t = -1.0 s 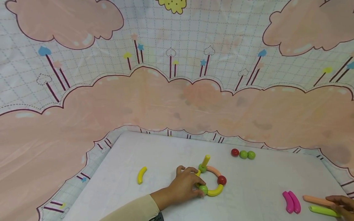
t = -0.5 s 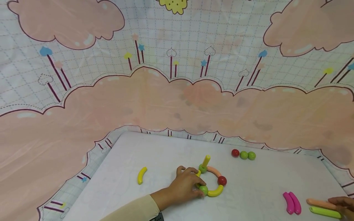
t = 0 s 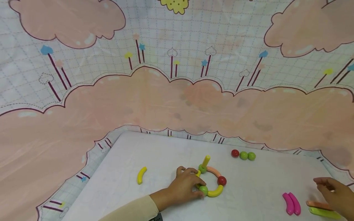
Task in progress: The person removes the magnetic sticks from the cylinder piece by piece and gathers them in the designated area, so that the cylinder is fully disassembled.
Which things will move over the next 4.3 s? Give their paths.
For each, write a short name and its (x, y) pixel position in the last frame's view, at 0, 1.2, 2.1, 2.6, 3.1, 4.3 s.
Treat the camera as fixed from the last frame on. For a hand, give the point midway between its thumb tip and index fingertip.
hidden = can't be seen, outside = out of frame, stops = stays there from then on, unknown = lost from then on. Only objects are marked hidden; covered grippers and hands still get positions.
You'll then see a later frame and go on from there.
yellow straight stick: (206, 161) (206, 161) (206, 161) (214, 146) (224, 155) (271, 170)
left hand: (202, 191) (197, 168) (201, 167) stops
right hand: (309, 181) (223, 156) (203, 160) (214, 147) (227, 157) (274, 171)

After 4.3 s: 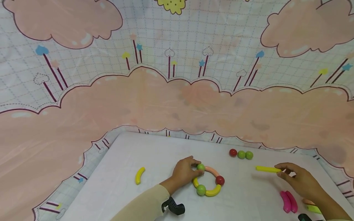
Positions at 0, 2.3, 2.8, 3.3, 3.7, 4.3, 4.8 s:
yellow straight stick: (269, 169) hidden hidden (313, 196) stops

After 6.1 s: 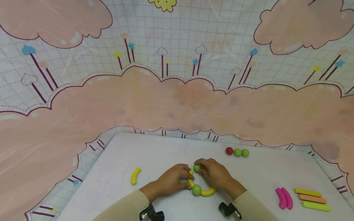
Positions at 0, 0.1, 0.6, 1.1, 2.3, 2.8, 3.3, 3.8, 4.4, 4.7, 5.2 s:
yellow curved stick: (191, 179) (191, 179) (191, 179) (191, 178) (191, 179) (191, 179) (192, 178) (190, 178) (177, 174) (168, 171) (156, 171)
left hand: (189, 183) (189, 183) (189, 179) (190, 179) (191, 181) (191, 180) (191, 178) (190, 178) (176, 174) (167, 171) (155, 171)
right hand: (193, 169) (193, 169) (193, 177) (193, 170) (193, 185) (194, 193) stops

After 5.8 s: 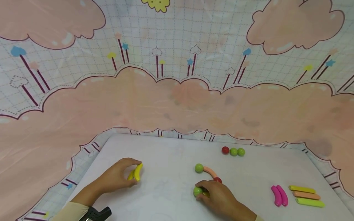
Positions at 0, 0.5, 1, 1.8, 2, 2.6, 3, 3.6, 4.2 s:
yellow curved stick: (137, 172) (128, 173) (126, 176) stops
left hand: (136, 173) (127, 175) (125, 178) (126, 170) (130, 165) (160, 166) (179, 168) (197, 169) (197, 168)
right hand: (192, 193) (192, 193) (192, 193) (191, 193) (191, 191) (205, 169) (205, 175) stops

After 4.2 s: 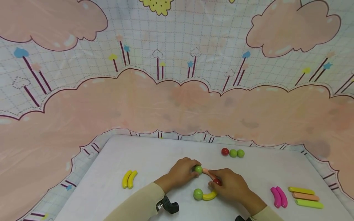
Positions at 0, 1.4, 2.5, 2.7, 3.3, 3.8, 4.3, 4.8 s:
green ball: (198, 169) (192, 163) (175, 150) (174, 149) (171, 147) stops
left hand: (196, 169) (189, 163) (173, 151) (172, 149) (168, 147) (167, 146) (168, 146) (183, 158)
right hand: (204, 178) (206, 175) (208, 181) (209, 182) (209, 184) stops

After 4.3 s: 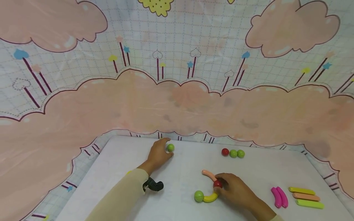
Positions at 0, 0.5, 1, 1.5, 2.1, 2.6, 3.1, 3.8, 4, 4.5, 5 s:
peach curved stick: (210, 174) (210, 174) (201, 179) (198, 183) (198, 183) (197, 184) (193, 183) (187, 188) (185, 187) (170, 181) (158, 177)
red ball: (218, 184) (218, 185) (212, 182) (209, 180) stops
yellow curved stick: (211, 198) (211, 198) (216, 198) (219, 195) stops
green ball: (199, 196) (199, 196) (210, 207) (217, 206) (217, 206) (222, 205) stops
left hand: (168, 146) (183, 159) (192, 176) (195, 185) (195, 186) (195, 188) (191, 190) (186, 189) (184, 189) (169, 183) (156, 179)

